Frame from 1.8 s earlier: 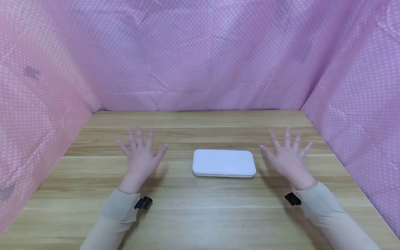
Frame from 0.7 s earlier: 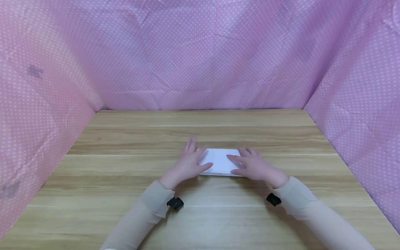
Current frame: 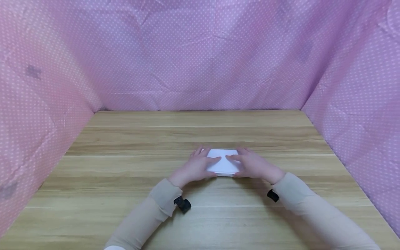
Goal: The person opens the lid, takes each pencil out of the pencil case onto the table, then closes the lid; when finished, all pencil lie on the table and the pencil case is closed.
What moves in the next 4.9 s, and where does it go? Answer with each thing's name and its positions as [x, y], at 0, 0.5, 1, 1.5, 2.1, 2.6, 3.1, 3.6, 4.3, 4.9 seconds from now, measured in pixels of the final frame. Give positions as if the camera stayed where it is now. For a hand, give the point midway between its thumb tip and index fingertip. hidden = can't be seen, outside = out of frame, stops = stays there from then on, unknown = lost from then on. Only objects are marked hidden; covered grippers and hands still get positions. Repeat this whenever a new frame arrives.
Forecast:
white pencil case lid: [224, 161] [224, 161] [224, 161] [224, 160] [223, 157] [224, 155] [224, 149] [223, 142] [224, 140] [224, 138]
left hand: [218, 168] [218, 168] [218, 168] [218, 167] [213, 165] [208, 160] [206, 155] [205, 155] stops
right hand: [230, 168] [230, 168] [230, 168] [231, 167] [231, 162] [233, 159] [232, 151] [233, 138] unknown

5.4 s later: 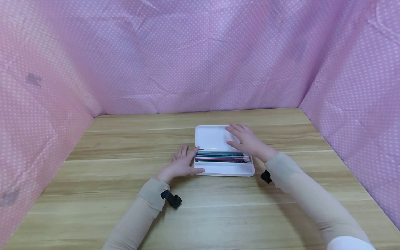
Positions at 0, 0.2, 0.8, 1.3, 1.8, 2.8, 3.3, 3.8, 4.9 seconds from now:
red pencil: [223, 160] [223, 160] [223, 160] [223, 160] [223, 160] [223, 158] [224, 147] [230, 147] [259, 139]
right hand: [225, 135] [222, 140] [218, 156] [220, 159] [220, 161] [220, 160] [220, 149] [227, 149] [256, 138]

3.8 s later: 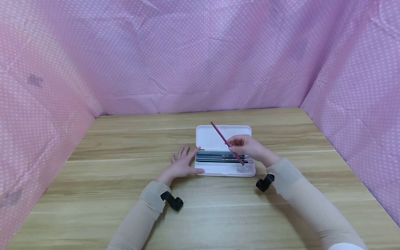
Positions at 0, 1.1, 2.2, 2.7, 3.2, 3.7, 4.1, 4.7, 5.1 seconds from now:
red pencil: [229, 146] [258, 137] [263, 148] [261, 150] [261, 150] [256, 138] stops
right hand: [227, 148] [257, 138] [261, 148] [260, 150] [260, 150] [261, 148] [257, 142] [232, 146] [223, 153]

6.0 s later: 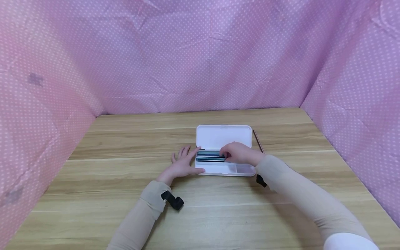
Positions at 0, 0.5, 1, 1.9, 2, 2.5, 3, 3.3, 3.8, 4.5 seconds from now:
teal striped pencil: [219, 156] [220, 156] [221, 157] [224, 145] [226, 145] [234, 144] [252, 144] [260, 144] [269, 146] [268, 150]
right hand: [222, 161] [222, 161] [221, 162] [223, 147] [224, 147] [233, 145] [251, 144] [259, 143] [265, 146] [266, 151]

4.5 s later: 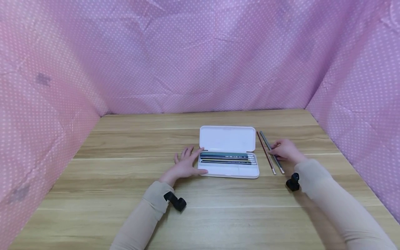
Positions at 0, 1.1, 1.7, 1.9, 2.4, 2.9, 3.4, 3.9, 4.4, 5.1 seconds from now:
teal striped pencil: [272, 151] [270, 154] [270, 154] [270, 154] [264, 144] stops
right hand: [270, 153] [269, 153] [269, 153] [269, 153] [269, 150] [260, 145] [242, 149] [226, 155] [223, 159] [223, 161]

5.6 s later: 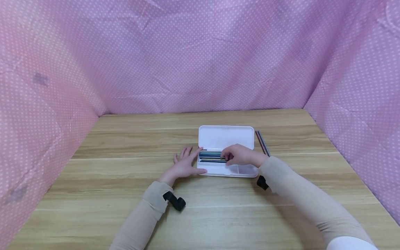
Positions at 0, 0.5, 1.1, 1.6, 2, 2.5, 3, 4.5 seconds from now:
dark navy striped pencil: [221, 160] [222, 160] [223, 160] [226, 158] [231, 151] [239, 148] [250, 149] [275, 146]
right hand: [222, 163] [223, 165] [223, 164] [223, 160] [227, 153] [235, 146] [246, 148] [271, 142]

